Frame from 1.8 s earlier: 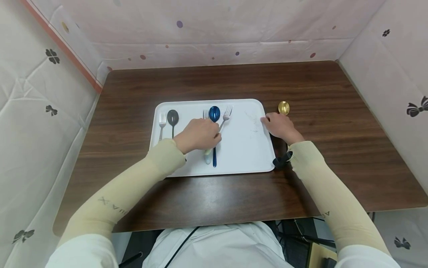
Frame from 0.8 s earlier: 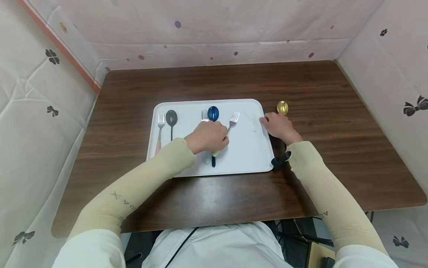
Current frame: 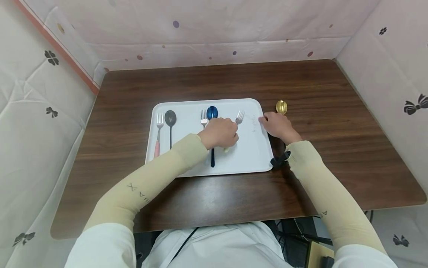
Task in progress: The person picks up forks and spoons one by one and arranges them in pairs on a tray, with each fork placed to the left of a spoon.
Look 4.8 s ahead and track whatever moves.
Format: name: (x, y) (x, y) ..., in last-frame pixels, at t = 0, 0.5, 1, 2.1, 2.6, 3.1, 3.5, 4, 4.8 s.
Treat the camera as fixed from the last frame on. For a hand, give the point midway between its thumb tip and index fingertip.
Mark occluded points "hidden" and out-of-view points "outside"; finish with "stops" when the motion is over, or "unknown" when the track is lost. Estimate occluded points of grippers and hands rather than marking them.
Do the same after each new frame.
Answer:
fork with light green handle: (234, 132) (237, 131) (241, 132) (245, 132) stops
left hand: (234, 137) (240, 136) (245, 136) (251, 138) (250, 135) (247, 132) (243, 128) (232, 129) (213, 127)

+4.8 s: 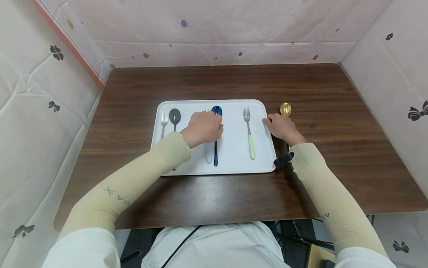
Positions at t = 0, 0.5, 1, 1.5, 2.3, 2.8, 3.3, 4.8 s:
left hand: (219, 127) (210, 128) (196, 126) (179, 123) (157, 122) (152, 125) (154, 129) (154, 132)

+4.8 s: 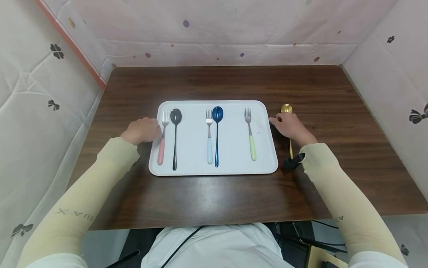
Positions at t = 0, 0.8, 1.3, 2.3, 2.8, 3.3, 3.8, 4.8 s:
gold spoon: (289, 132) (289, 132) (289, 132) (289, 132) (289, 132) (289, 132) (287, 132) (277, 131)
right hand: (277, 123) (291, 125) (294, 127) (291, 127) (290, 127) (290, 126) (288, 125) (279, 126)

